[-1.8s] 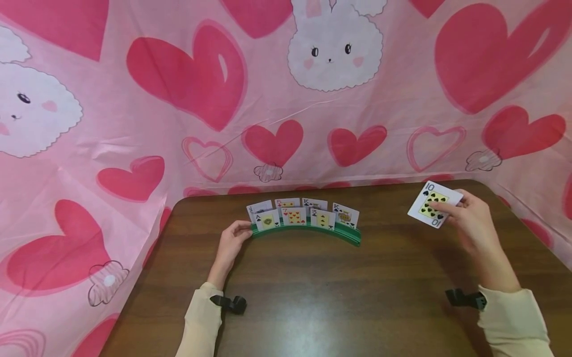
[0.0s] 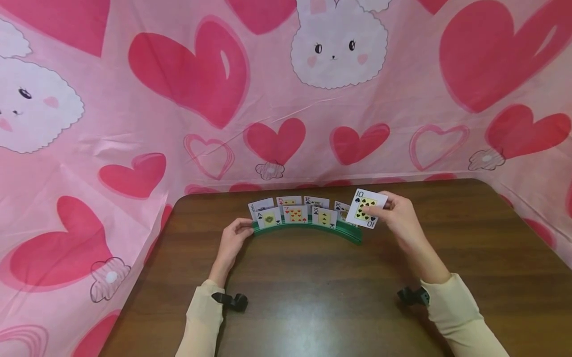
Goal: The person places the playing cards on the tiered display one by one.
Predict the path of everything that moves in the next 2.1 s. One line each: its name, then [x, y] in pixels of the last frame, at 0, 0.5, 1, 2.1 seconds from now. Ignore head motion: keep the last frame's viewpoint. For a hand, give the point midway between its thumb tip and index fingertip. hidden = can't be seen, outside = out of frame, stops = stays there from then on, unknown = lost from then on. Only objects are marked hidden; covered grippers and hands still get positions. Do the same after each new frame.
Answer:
ten of spades playing card: [366, 209] [362, 212] [360, 222] hidden
right hand: [368, 205] [364, 209] [362, 217] unknown

